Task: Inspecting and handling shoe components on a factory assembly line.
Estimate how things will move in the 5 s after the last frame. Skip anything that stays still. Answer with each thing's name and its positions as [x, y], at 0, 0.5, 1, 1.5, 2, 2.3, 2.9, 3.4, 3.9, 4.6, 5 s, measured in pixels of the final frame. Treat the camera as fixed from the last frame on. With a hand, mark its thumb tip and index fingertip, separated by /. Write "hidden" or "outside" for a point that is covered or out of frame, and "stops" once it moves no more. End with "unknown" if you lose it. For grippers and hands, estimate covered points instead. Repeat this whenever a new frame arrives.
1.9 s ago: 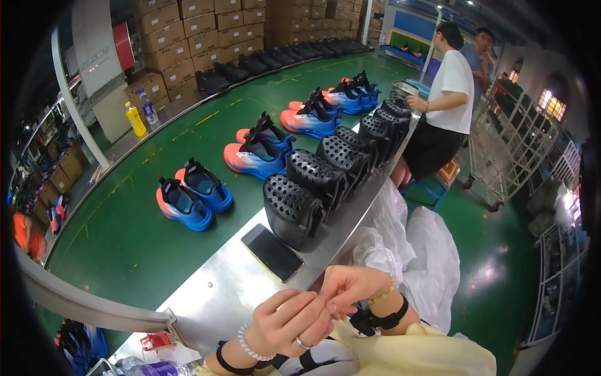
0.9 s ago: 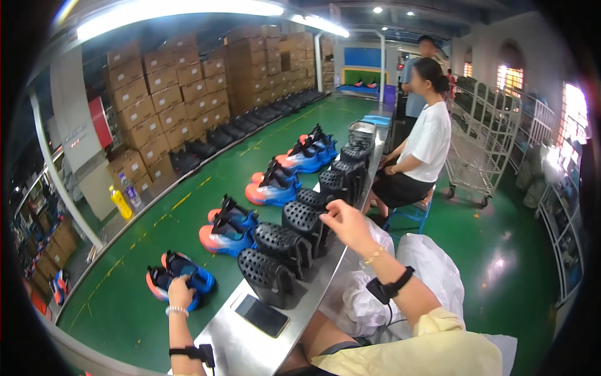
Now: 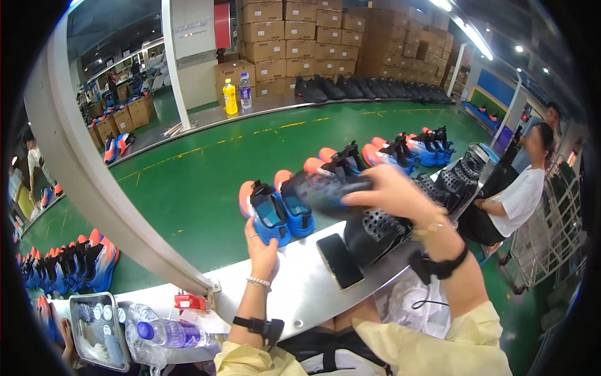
blue and coral sneaker: [266, 214] [258, 209] [254, 205] [258, 215] [256, 219] [256, 216] [267, 210] [240, 212] stops
blue and coral sneaker: [294, 209] [294, 209] [294, 209] [294, 209] [294, 209] [294, 209] [294, 209] [289, 193] [273, 200] [271, 199] [267, 203]
black perforated shoe insert: [324, 193] [268, 202] hidden hidden hidden hidden hidden hidden hidden hidden hidden
black perforated shoe insert: hidden hidden hidden [451, 174] [439, 185] [439, 184] [467, 170] [332, 187] [276, 193] hidden hidden
left hand: [271, 237]/[254, 217] [285, 236]/[263, 221] [281, 237]/[271, 230] [248, 217]/[234, 198] [256, 216]/[245, 200] [251, 219]/[244, 201] [255, 199]/[250, 190] [307, 215]/[294, 199] [302, 227]/[292, 217] [299, 226]/[287, 218] [282, 228]/[264, 217]
right hand: [353, 202]/[364, 191] [265, 209]/[279, 203] [258, 205]/[262, 204] [384, 218]/[379, 203] [450, 199]/[454, 191] [444, 199]/[450, 187] [470, 185]/[477, 175] [340, 197]/[346, 177] [287, 205]/[289, 200] [272, 194]/[278, 196] [317, 206]/[319, 201]

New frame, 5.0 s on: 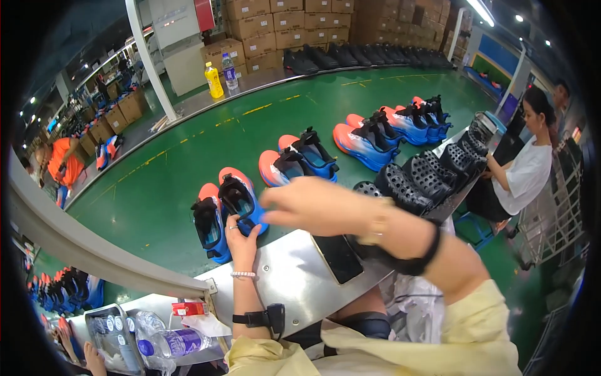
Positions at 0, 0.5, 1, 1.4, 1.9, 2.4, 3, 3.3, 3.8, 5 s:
blue and coral sneaker: [241, 201] [235, 190] [219, 195] stops
blue and coral sneaker: [286, 171] [286, 171] [292, 190] [282, 190] [277, 188] [277, 188] [274, 195] [269, 197] [262, 197] [270, 194]
blue and coral sneaker: [308, 156] [308, 156] [308, 156] [308, 156] [308, 156] [308, 156] [308, 156] [308, 156] [308, 156] [303, 175]
black perforated shoe insert: [427, 177] [426, 180] [438, 154] [301, 188] [281, 177] hidden hidden hidden hidden hidden
black perforated shoe insert: [439, 165] [439, 165] [439, 165] [439, 165] [439, 165] [439, 165] [448, 163] [440, 164] [441, 170] [304, 167]
left hand: [258, 228]/[239, 218] [245, 208]/[231, 192] [306, 213]/[295, 205] [310, 215]/[281, 197] [307, 215]/[290, 202] [293, 217]/[283, 206] [274, 192]/[265, 174] [269, 191]/[256, 180] [253, 197]/[244, 182] [324, 200]/[312, 189]
right hand: [274, 219]/[280, 209] [433, 190]/[444, 185] [445, 175]/[454, 168] [304, 181]/[324, 177] [281, 190]/[293, 186] [271, 196]/[279, 197] [460, 165]/[464, 157] [449, 177]/[457, 168] [445, 184]/[455, 172] [304, 174]/[316, 167]

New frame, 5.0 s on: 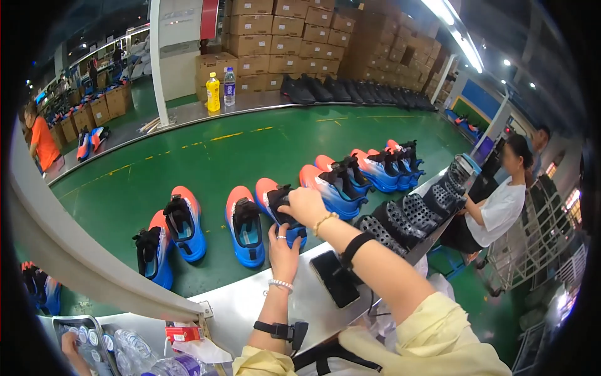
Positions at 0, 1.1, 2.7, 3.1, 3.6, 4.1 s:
blue and coral sneaker: [280, 211] [273, 210] [267, 213] stops
blue and coral sneaker: [331, 192] [331, 192] [310, 205] [311, 206] [300, 204] [302, 208]
black perforated shoe insert: [420, 211] [420, 211] [420, 186] [325, 208] hidden hidden
left hand: [299, 239]/[288, 226] [295, 240]/[284, 229] [328, 230]/[315, 217] [328, 233]/[306, 219] [327, 234]/[315, 220] [306, 233]/[305, 219]
right hand: [282, 211]/[294, 204] [273, 207]/[275, 210] [433, 201]/[436, 200] [329, 207]/[342, 206] [305, 206]/[310, 206] [314, 208]/[320, 210]

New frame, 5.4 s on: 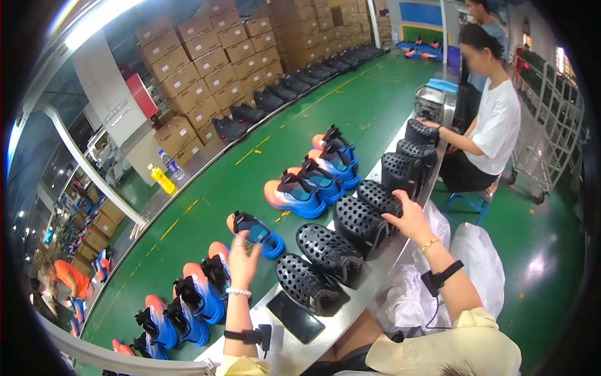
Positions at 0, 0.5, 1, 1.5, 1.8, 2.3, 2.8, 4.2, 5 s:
blue and coral sneaker: [256, 235] [243, 262] [250, 270] [239, 266] [234, 266] [235, 262] [226, 267] [217, 274] [217, 274]
blue and coral sneaker: [295, 196] [295, 196] [295, 196] [295, 196] [295, 196] [295, 196] [295, 196] [251, 257] [244, 257]
black perforated shoe insert: [378, 197] [329, 171] [232, 267] [230, 259] hidden hidden hidden hidden hidden
black perforated shoe insert: [357, 219] [357, 219] [357, 219] [357, 219] [357, 219] [357, 219] [357, 219] [249, 261] hidden
left hand: [256, 249]/[244, 237] [253, 281]/[246, 270] [260, 285]/[241, 273] [260, 288]/[243, 279] [259, 290]/[242, 281] [259, 289]/[244, 282] [242, 286]/[225, 277] [273, 277]/[247, 266] [268, 280]/[256, 271]
right hand: [382, 216]/[395, 192] [340, 201]/[354, 170] [226, 267]/[234, 253] [236, 270]/[241, 258] [241, 264]/[243, 262] [243, 261]/[247, 257] [213, 275]/[214, 264] [247, 260]/[267, 255] [251, 247]/[255, 246]

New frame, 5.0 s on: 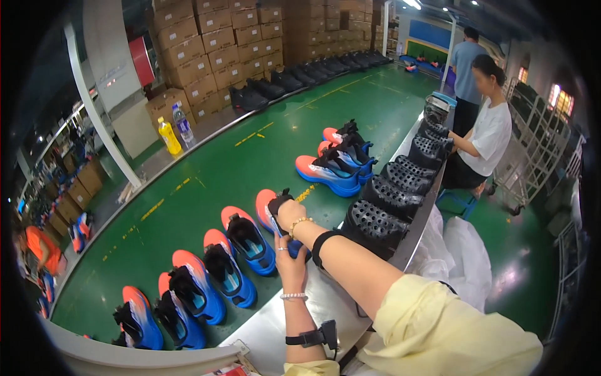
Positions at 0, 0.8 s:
left hand: [304, 246]/[291, 237] [280, 225]/[260, 202]
right hand: [279, 213]/[283, 214] [425, 153]/[426, 147]

